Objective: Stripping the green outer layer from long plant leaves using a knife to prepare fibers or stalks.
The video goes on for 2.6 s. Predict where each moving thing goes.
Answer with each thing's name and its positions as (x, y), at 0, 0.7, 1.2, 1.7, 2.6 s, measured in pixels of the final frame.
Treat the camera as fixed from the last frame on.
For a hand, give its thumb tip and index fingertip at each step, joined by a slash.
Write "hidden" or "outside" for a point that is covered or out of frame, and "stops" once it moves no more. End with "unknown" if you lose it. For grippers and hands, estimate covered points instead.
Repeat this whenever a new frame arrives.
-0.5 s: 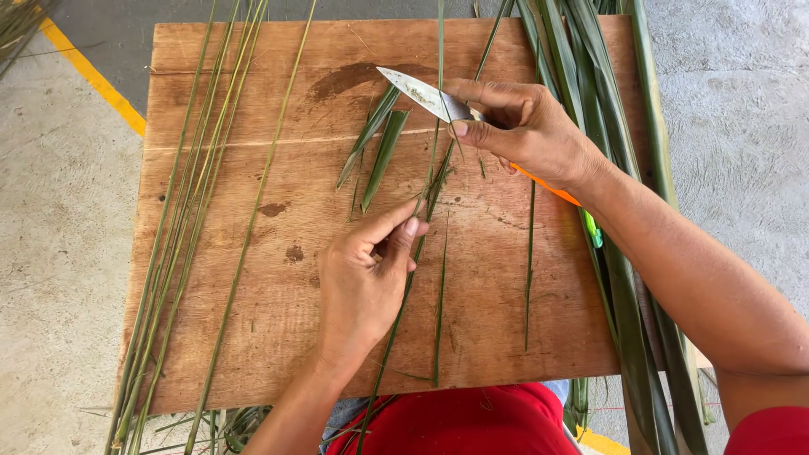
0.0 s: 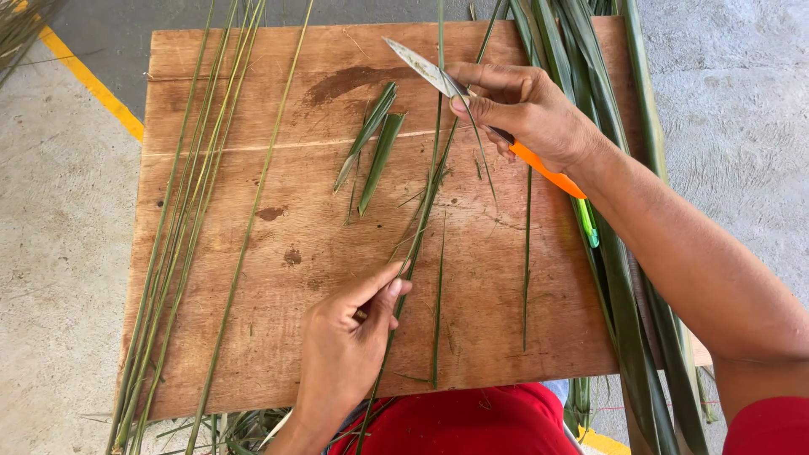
knife with orange handle: (485, 119) (500, 66) (554, 43) (633, 9) (403, 208)
long green palm leaf with thin midrib: (436, 142) (411, 133) (400, 125) (374, 132) (413, 135)
left hand: (398, 290)/(401, 263) (341, 349)/(343, 321) (316, 342)/(315, 323) (307, 332)/(317, 319) (361, 268)/(377, 252)
right hand: (456, 108)/(443, 81) (453, 28)/outside unknown

